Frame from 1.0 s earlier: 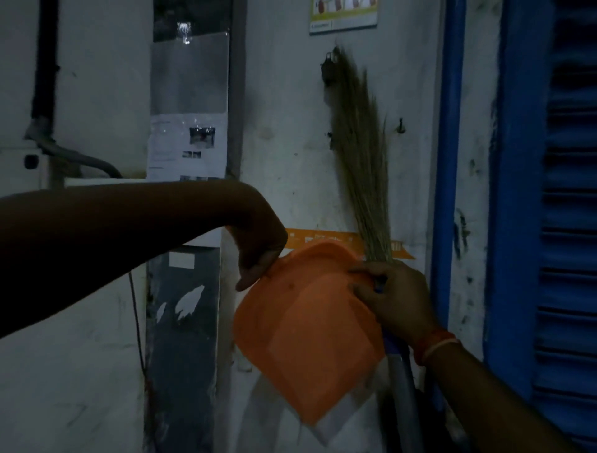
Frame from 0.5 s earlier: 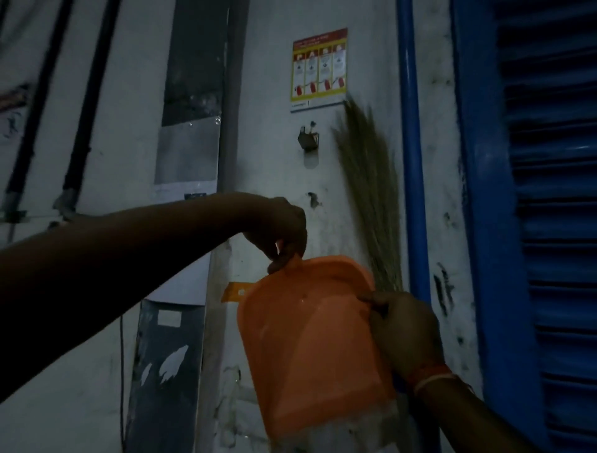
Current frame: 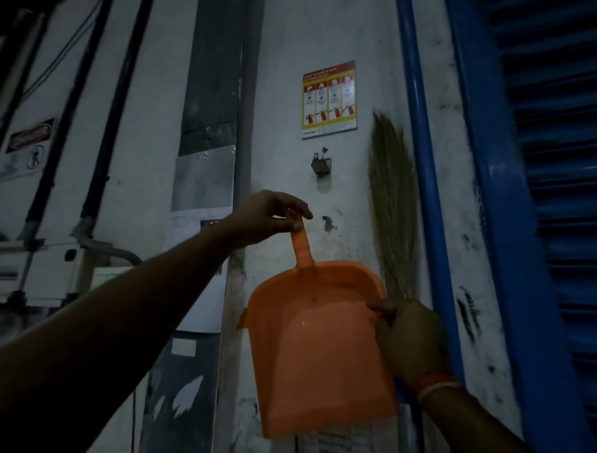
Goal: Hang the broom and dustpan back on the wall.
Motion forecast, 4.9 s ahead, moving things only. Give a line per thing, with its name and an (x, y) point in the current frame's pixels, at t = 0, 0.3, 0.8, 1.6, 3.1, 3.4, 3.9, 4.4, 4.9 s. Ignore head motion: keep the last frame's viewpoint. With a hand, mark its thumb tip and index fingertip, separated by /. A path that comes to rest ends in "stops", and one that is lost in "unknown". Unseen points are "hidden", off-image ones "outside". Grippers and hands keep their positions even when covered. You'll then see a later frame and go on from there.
orange plastic dustpan: (319, 341) (315, 333) (314, 316) (317, 262) (328, 279) (297, 280) stops
grass broom with grey and purple handle: (401, 304) (398, 299) (396, 288) (389, 230) (398, 257) (401, 267) (386, 290) (300, 308) (229, 293)
left hand: (300, 225)/(310, 217) (298, 214)/(299, 207) (294, 183)/(302, 171) (312, 145)/(321, 139) (308, 180)/(308, 166) (304, 196)/(305, 185) (312, 269)/(315, 260) (258, 416)/(261, 393) (172, 413)/(177, 414)
right hand: (380, 316)/(370, 299) (376, 314)/(367, 296) (372, 300)/(366, 283) (372, 243)/(366, 229) (382, 262)/(376, 243) (381, 265)/(374, 247) (361, 253)/(351, 235) (314, 230)/(303, 207) (236, 276)/(238, 207)

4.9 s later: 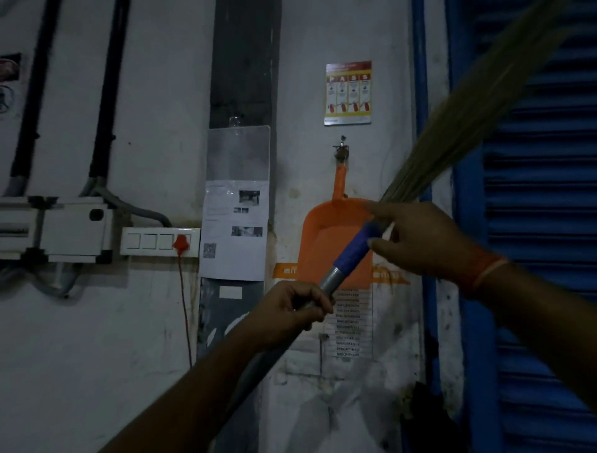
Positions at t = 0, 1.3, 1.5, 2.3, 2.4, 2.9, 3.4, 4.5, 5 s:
grass broom with grey and purple handle: (359, 248) (345, 313) (347, 320) (366, 336) (370, 331) (386, 315) (376, 289) (341, 254) (344, 254)
left hand: (321, 311)/(330, 309) (322, 268)/(320, 249) (331, 271)/(335, 258) (368, 309)/(381, 302) (346, 290)/(359, 285) (396, 202)/(404, 192) (384, 216)/(396, 213) (349, 206)/(358, 203) (355, 207)/(362, 205)
right hand: (370, 239)/(362, 200) (354, 344)/(347, 336) (355, 351)/(347, 345) (354, 243)/(346, 233) (362, 245)/(356, 237) (376, 260)/(370, 253) (407, 177)/(402, 158) (349, 148)/(348, 145) unknown

